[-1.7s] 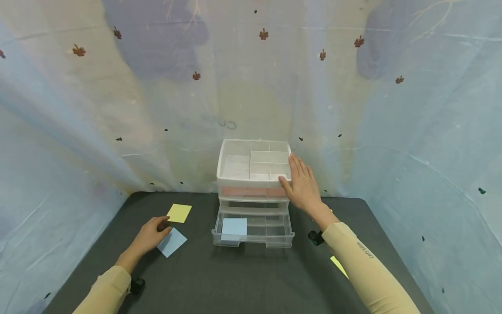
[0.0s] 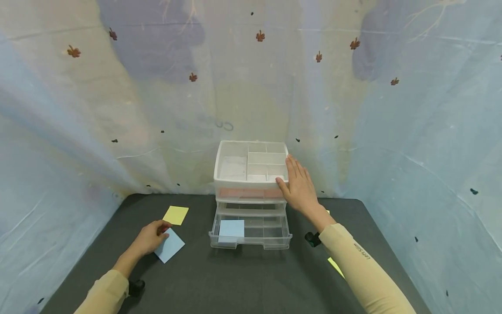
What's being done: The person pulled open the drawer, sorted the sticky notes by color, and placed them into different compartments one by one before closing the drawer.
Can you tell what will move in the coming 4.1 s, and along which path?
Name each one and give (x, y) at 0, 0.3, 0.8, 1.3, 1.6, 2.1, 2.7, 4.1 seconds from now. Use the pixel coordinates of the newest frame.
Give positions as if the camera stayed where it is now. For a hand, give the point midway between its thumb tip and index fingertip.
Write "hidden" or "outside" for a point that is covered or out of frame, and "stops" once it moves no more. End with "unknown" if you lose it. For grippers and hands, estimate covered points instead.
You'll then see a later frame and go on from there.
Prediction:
blue sticky note: (169, 245) (169, 245) (171, 244) (177, 237) (182, 229) (187, 217) (206, 209) (256, 219)
left hand: (165, 232) (166, 231) (167, 230) (171, 222) (172, 214) (173, 205) (191, 199) (244, 210)

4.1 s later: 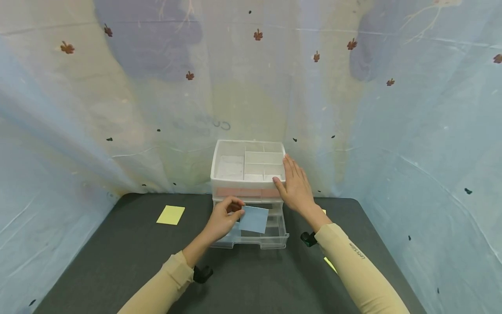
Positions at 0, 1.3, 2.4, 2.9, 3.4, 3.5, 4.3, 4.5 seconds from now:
blue sticky note: (253, 219) (259, 229) stops
left hand: (241, 210) (249, 221) (248, 226) (247, 228) (247, 222) (246, 220) (230, 230) (228, 234)

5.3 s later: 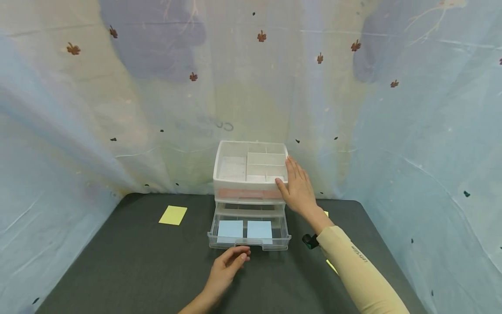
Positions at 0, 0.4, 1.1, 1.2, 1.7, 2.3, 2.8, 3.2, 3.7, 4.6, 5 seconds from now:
blue sticky note: (230, 231) (230, 231) (230, 231) (230, 231) (230, 229) (229, 225) (230, 222) (231, 220) (232, 215) hidden hidden
blue sticky note: (260, 232) (260, 232) (260, 232) (259, 232) (259, 230) (257, 227) (258, 225) (258, 221) (259, 216) hidden hidden
clear plastic drawer: (249, 233) (249, 233) (249, 233) (249, 233) (249, 231) (247, 228) (248, 225) (248, 222) (249, 217) (250, 211) (249, 209)
left hand: (245, 253) (252, 252) (250, 245) (250, 245) (251, 241) (247, 237) (246, 233) (248, 229) (249, 223) (248, 215) (248, 211)

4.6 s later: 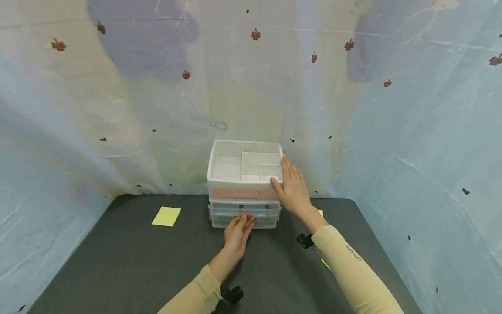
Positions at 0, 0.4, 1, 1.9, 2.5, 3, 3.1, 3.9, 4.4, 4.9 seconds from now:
clear plastic drawer: (245, 223) (245, 223) (245, 223) (245, 223) (245, 221) (244, 222) (244, 222) (244, 225) (245, 230) (244, 235)
left hand: (243, 215) (243, 211) (243, 210) (239, 224) (236, 221) (236, 221) (236, 220) (238, 226) (236, 233) (236, 242)

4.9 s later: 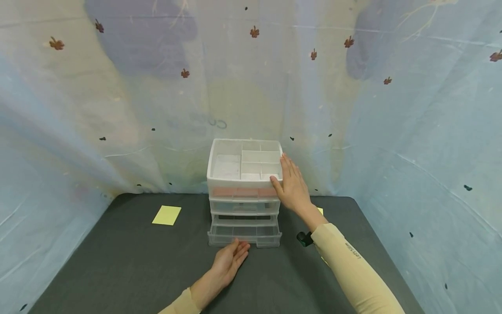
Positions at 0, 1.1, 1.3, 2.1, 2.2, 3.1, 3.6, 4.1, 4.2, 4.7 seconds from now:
left hand: (236, 240) (236, 254) (236, 255) (227, 251) (226, 249) (187, 212) (167, 205) (162, 205) (162, 206) (163, 209)

